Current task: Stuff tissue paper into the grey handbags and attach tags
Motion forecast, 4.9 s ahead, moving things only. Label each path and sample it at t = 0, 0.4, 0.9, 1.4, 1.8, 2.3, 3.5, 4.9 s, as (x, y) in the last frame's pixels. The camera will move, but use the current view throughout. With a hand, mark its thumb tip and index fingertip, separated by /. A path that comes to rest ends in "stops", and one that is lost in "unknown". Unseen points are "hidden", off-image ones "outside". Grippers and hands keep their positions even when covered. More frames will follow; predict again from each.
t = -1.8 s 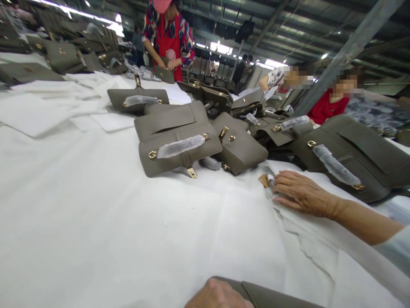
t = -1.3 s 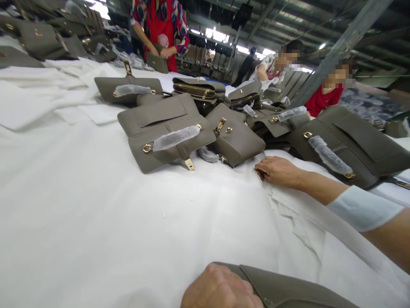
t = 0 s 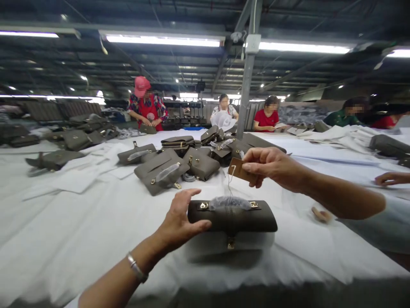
brown hang tag with string: (241, 170) (225, 171) (237, 179) (242, 189) (242, 194) (213, 194) (210, 193) (208, 192)
left hand: (207, 219)/(201, 192) (204, 213)/(205, 198) (231, 264)/(239, 258) (235, 216)/(226, 207) (233, 224)/(234, 228) (204, 232)/(202, 233) (188, 236)/(192, 232) (199, 199)/(192, 183)
right hand: (240, 167)/(244, 166) (230, 171)/(229, 170) (236, 176)/(237, 175) (241, 190)/(243, 186) (239, 191)/(243, 188) (213, 192)/(216, 192) (211, 193)/(208, 184) (204, 190)/(205, 192)

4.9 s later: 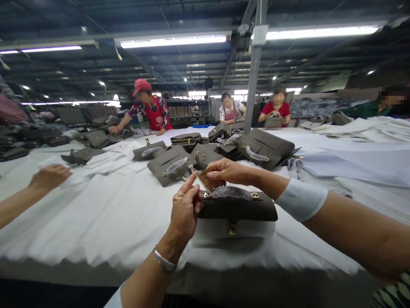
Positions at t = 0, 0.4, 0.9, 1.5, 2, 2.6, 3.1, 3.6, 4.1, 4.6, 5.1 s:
brown hang tag with string: (210, 180) (206, 181) (205, 189) (195, 193) (180, 189) (177, 197) hidden hidden hidden hidden (184, 223)
grey handbag with white tissue under its flap: (236, 214) (236, 214) (236, 214) (236, 214) (231, 214) (229, 212) (229, 211) (227, 211) (234, 219) (232, 214) (230, 219)
left hand: (201, 185)/(196, 173) (200, 180)/(195, 172) (200, 180)/(197, 174) (189, 183)/(189, 179) (174, 187)/(176, 185) (172, 193)/(170, 192) (198, 200)/(186, 182) (206, 194)/(201, 188) (209, 220)/(200, 201) (186, 215)/(187, 216) (178, 203)/(186, 196)
right hand: (206, 178)/(207, 180) (203, 180)/(204, 182) (199, 181)/(204, 187) (206, 188)/(207, 193) (212, 197)/(206, 195) (223, 195)/(221, 189) (249, 200)/(255, 174) (246, 197)/(249, 188) (266, 223)/(256, 207) (212, 198)/(205, 193) (198, 196)/(199, 200)

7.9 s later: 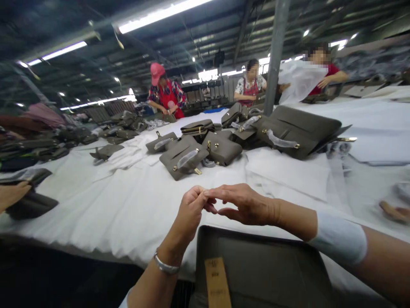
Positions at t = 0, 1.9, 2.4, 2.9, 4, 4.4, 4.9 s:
brown hang tag with string: (217, 282) (217, 282) (217, 282) (217, 282) (217, 282) (223, 287) (226, 247)
grey handbag with white tissue under its flap: (263, 272) outside hidden (294, 285) (252, 212) (249, 215) (250, 218)
left hand: (210, 187)/(210, 196) outside outside/(240, 304) (223, 228)/(223, 232) (222, 193)/(218, 196) (220, 196)/(215, 198) (220, 196)/(216, 200)
right hand: (223, 213)/(207, 193) outside unknown

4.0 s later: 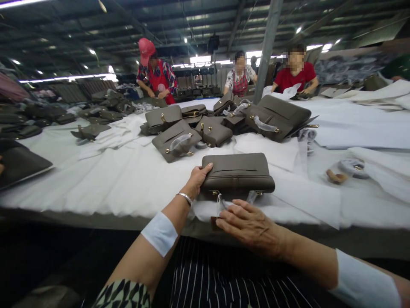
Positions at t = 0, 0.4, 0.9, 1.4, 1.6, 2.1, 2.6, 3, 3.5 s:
brown hang tag with string: (215, 222) (213, 226) (216, 199) (219, 173) (220, 179) (220, 181) (221, 178) (223, 176) hidden
left hand: (213, 164)/(209, 169) (212, 165)/(207, 171) (212, 166)/(207, 172) (212, 167)/(207, 172) (207, 163)/(199, 159) (218, 171)/(213, 174) (219, 172)/(217, 165) (217, 169)/(217, 161) (222, 173)/(220, 163)
right hand: (235, 223)/(220, 218) (213, 224)/(215, 224) (228, 230)/(217, 226) (217, 178)/(217, 176) (220, 182)/(220, 178) (221, 190)/(220, 171) (229, 180)/(223, 176) (231, 176)/(229, 177) (231, 173)/(228, 175)

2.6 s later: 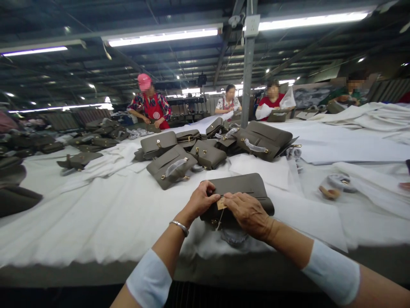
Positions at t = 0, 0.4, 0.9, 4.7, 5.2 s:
grey handbag with gold clasp: (208, 154) (208, 154) (208, 154) (206, 152) (210, 145)
left hand: (218, 196)/(215, 189) (215, 194)/(215, 184) (221, 198)/(218, 187) (227, 197)/(226, 192) (226, 195)/(225, 190)
right hand: (230, 205)/(222, 201) (231, 201)/(228, 202) (231, 197)/(228, 199) (206, 159)/(207, 154) (206, 143)/(208, 143)

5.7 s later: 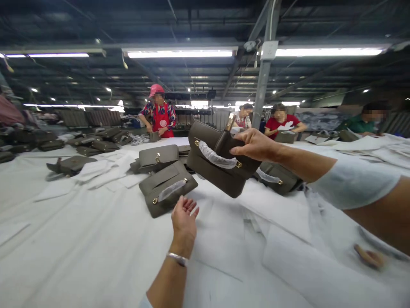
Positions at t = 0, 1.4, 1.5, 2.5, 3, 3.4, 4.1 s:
grey handbag with gold clasp: hidden (211, 259) (212, 259) (222, 262) (245, 221) stops
left hand: (186, 196)/(190, 198) (178, 217)/(181, 221) (178, 217)/(181, 220) (184, 227)/(182, 229) unknown

